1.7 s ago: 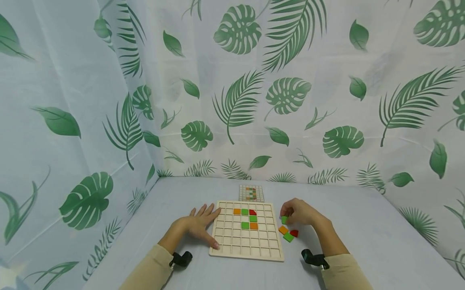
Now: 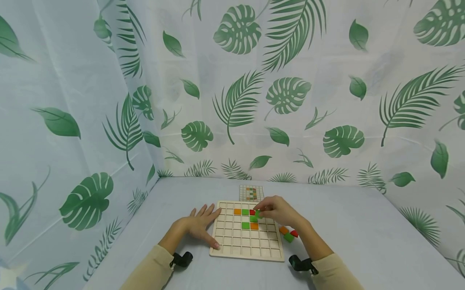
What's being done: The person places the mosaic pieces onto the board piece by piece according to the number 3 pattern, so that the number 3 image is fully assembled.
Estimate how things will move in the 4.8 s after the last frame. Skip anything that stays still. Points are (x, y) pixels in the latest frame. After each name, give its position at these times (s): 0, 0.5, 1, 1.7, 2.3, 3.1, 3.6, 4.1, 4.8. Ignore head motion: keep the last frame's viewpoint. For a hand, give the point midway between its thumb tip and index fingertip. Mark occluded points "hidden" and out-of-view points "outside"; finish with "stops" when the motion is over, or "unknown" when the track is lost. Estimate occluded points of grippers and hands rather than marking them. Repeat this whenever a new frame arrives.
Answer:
green square mosaic tile: (259, 214) (254, 218) (252, 224) (253, 230) (254, 233) stops
right hand: (264, 211) (261, 215) (258, 220) (259, 227) (260, 229) (261, 231) (269, 219) (284, 218) (298, 229)

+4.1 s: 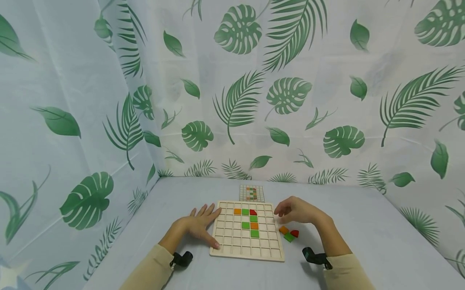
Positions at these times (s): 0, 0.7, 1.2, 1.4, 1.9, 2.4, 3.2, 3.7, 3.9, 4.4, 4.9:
red quarter-circle mosaic tile: (295, 234) (295, 234) (293, 233) (292, 230) (291, 229) (293, 229) (285, 213) (278, 212) (273, 213) (265, 214) (259, 220)
right hand: (284, 218) (298, 229) (301, 232) (301, 231) (299, 229) (300, 230) (289, 212) (282, 208) (279, 209) (271, 211) (265, 219)

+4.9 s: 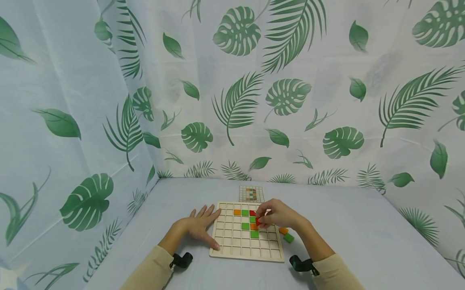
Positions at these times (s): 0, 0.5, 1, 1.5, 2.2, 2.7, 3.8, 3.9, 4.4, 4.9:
red quarter-circle mosaic tile: (259, 221) (256, 227) (253, 236) (253, 241) stops
right hand: (265, 219) (262, 223) (260, 232) (259, 237) (260, 240) (261, 240) (261, 241) (261, 241) (263, 234) (276, 219)

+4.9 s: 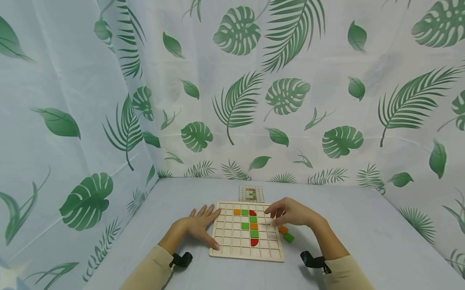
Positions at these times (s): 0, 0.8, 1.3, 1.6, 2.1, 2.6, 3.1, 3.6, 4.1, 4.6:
green square mosaic tile: (288, 238) (288, 238) (287, 237) (287, 237) (287, 236) (286, 235) (276, 218) (267, 211) (257, 211) (247, 223)
right hand: (275, 219) (286, 226) (294, 236) (295, 237) (295, 236) (293, 233) (282, 216) (272, 208) (263, 207) (254, 220)

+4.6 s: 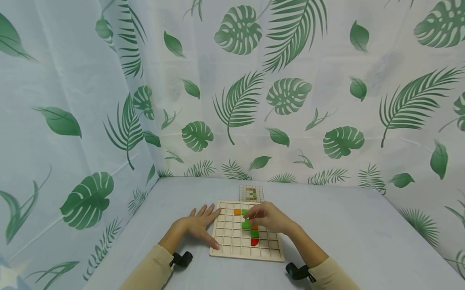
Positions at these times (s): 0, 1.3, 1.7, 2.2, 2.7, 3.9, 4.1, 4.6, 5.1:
green square mosaic tile: (248, 223) (245, 240) stops
right hand: (254, 220) (253, 240) (253, 240) (254, 219) (265, 208) (277, 212) (279, 214) (288, 226) (289, 228)

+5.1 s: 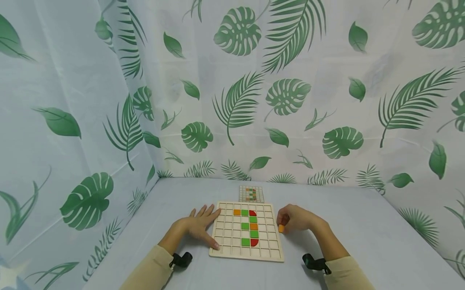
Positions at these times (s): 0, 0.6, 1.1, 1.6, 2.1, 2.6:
orange square mosaic tile: (281, 228) (272, 214) (254, 214) (246, 219) (240, 232) hidden
right hand: (289, 228) (278, 211) (261, 211) (252, 216) (246, 229) unknown

